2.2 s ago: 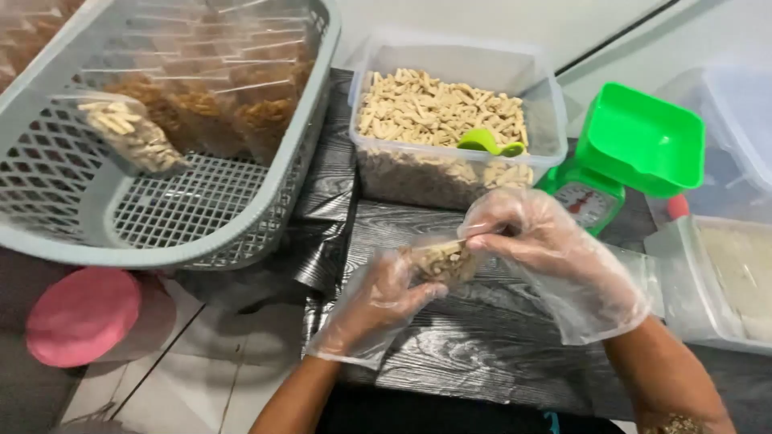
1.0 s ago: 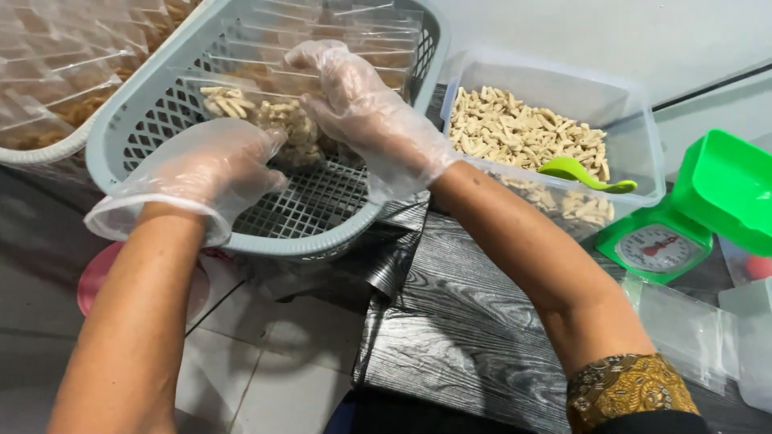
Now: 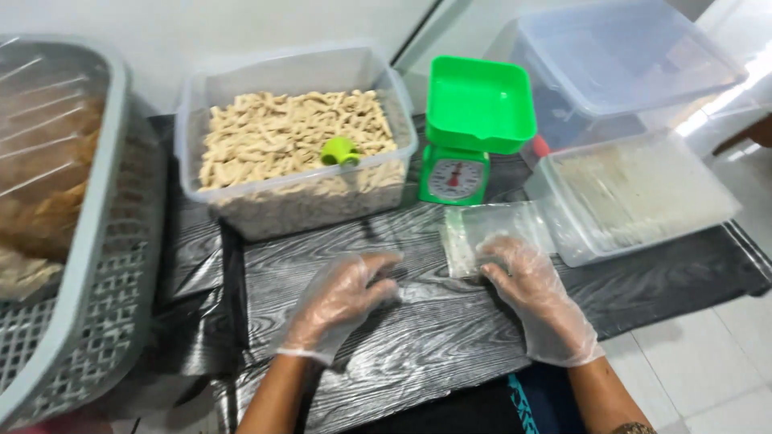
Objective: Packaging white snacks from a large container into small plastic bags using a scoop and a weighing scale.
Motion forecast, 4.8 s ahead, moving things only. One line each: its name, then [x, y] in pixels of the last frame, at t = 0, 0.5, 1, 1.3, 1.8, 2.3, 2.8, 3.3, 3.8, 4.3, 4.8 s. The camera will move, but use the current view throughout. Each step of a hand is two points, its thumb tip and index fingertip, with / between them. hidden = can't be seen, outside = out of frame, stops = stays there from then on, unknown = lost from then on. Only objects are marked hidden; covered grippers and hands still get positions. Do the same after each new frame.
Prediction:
small clear zip bag: [495, 235] [495, 235] [504, 234] [508, 234] [470, 249] [389, 255] [230, 242] [246, 221] [249, 224] stops
lime green plastic scoop: [341, 153] [341, 153] [341, 153] [341, 153] [341, 153] [341, 153] [341, 153] [338, 128] [311, 122] [312, 131] [309, 142]
left hand: [397, 285]/[401, 257] [411, 273]/[401, 240] [497, 270]/[487, 207] [499, 265]/[493, 201] [456, 305]/[441, 219] [417, 294]/[367, 208] [262, 209]/[189, 194] [273, 198]/[202, 161] [276, 199]/[217, 161] [281, 194]/[219, 159] [282, 192]/[219, 156]
right hand: [483, 269]/[484, 248] [480, 265]/[477, 246] [543, 254]/[545, 239] [553, 253]/[559, 237] [475, 255]/[478, 223] [415, 256]/[403, 216] [337, 195]/[342, 134] [331, 125]/[331, 123] [316, 114]/[309, 110] [315, 113]/[306, 123] [326, 128]/[308, 126]

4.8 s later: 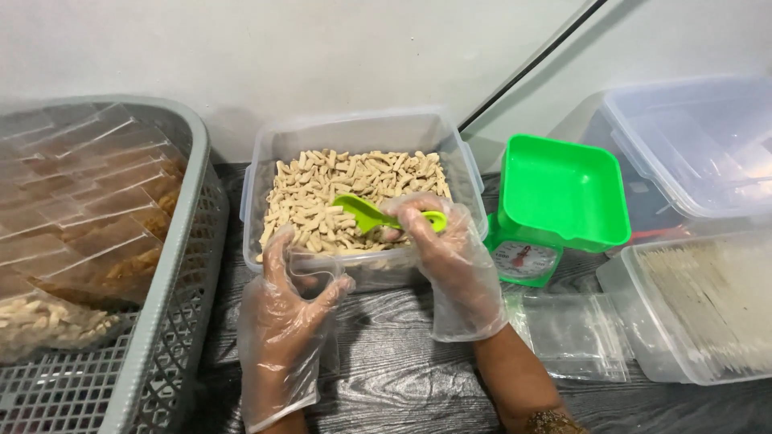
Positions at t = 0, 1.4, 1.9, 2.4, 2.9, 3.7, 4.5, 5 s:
lime green plastic scoop: [380, 217] [360, 253] [393, 224] [413, 202] [384, 218] [370, 219] [369, 219] [352, 222]
right hand: [406, 217]/[387, 215] [415, 312]/[389, 309] [439, 286]/[414, 277] [406, 204]/[393, 221] [415, 203]/[399, 220] [411, 218]/[397, 227] [406, 208]/[406, 225] [379, 210]/[372, 222]

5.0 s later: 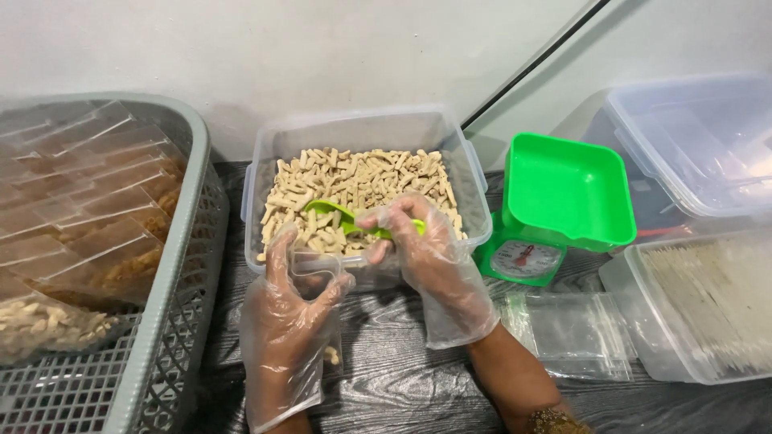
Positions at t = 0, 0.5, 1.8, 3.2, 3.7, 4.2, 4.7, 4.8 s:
lime green plastic scoop: [356, 222] [378, 212] [357, 249] [389, 217] [393, 206] [381, 224] [353, 253] [354, 251]
right hand: [385, 210]/[377, 223] [432, 180]/[430, 196] [441, 333]/[427, 317] [442, 183]/[429, 204] [488, 177]/[462, 191] [505, 273]/[473, 248] [440, 346]/[420, 325] [438, 346]/[421, 326]

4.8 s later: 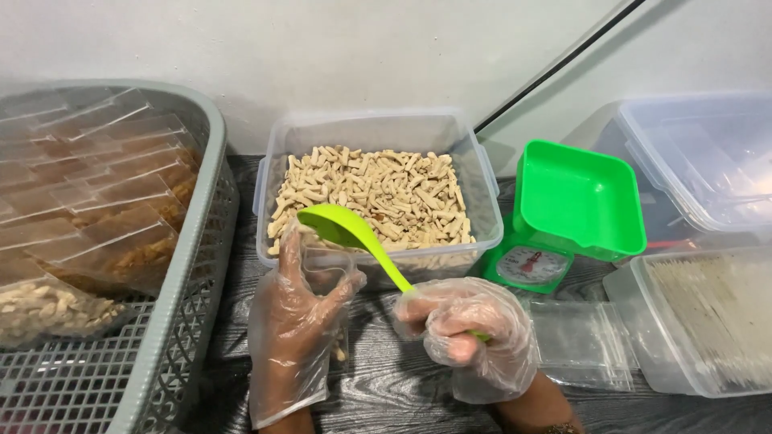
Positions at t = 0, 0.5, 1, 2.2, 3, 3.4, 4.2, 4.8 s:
lime green plastic scoop: [375, 248] [434, 216] [435, 225] [405, 206] [385, 212] [402, 208] [372, 249] [419, 201]
right hand: [460, 346]/[439, 327] [453, 223]/[437, 239] [496, 183]/[476, 197] [457, 184]/[441, 194] [474, 182]/[458, 195] [521, 196]/[505, 206] [461, 351]/[460, 339] [424, 201]/[415, 208]

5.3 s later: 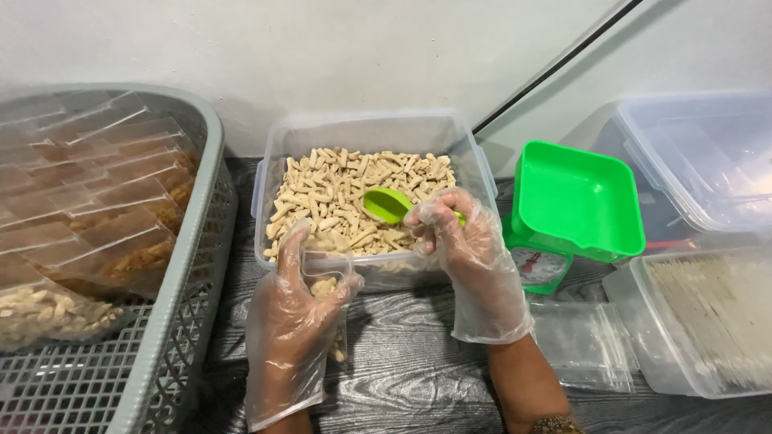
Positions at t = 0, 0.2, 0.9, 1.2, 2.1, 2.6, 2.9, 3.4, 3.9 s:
lime green plastic scoop: [403, 210] [398, 210] [410, 220] [418, 225] [399, 220] [403, 212] [408, 203] [381, 239] [448, 230]
right hand: [435, 202]/[427, 220] [424, 212]/[415, 224] [455, 189]/[442, 203] [465, 191]/[456, 205] [449, 185]/[443, 195] [494, 174]/[482, 184] [530, 194]/[508, 197] [483, 294]/[470, 285] [467, 214]/[453, 231]

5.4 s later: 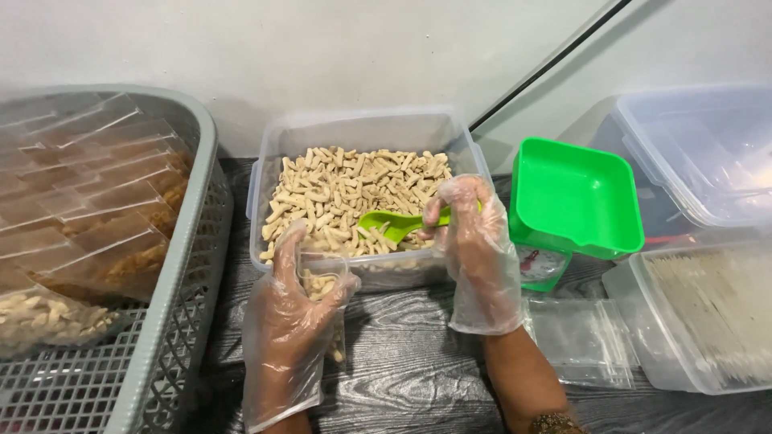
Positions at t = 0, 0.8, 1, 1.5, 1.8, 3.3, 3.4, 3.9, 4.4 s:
lime green plastic scoop: [410, 223] [404, 209] [405, 209] [408, 211] [392, 225] [464, 200] [489, 199] [639, 208] [671, 203]
right hand: [454, 186]/[445, 195] [497, 175]/[489, 181] [517, 186]/[500, 188] [539, 198]/[519, 204] [517, 249]/[500, 249] [590, 204]/[578, 207] [642, 202]/[606, 210] outside outside

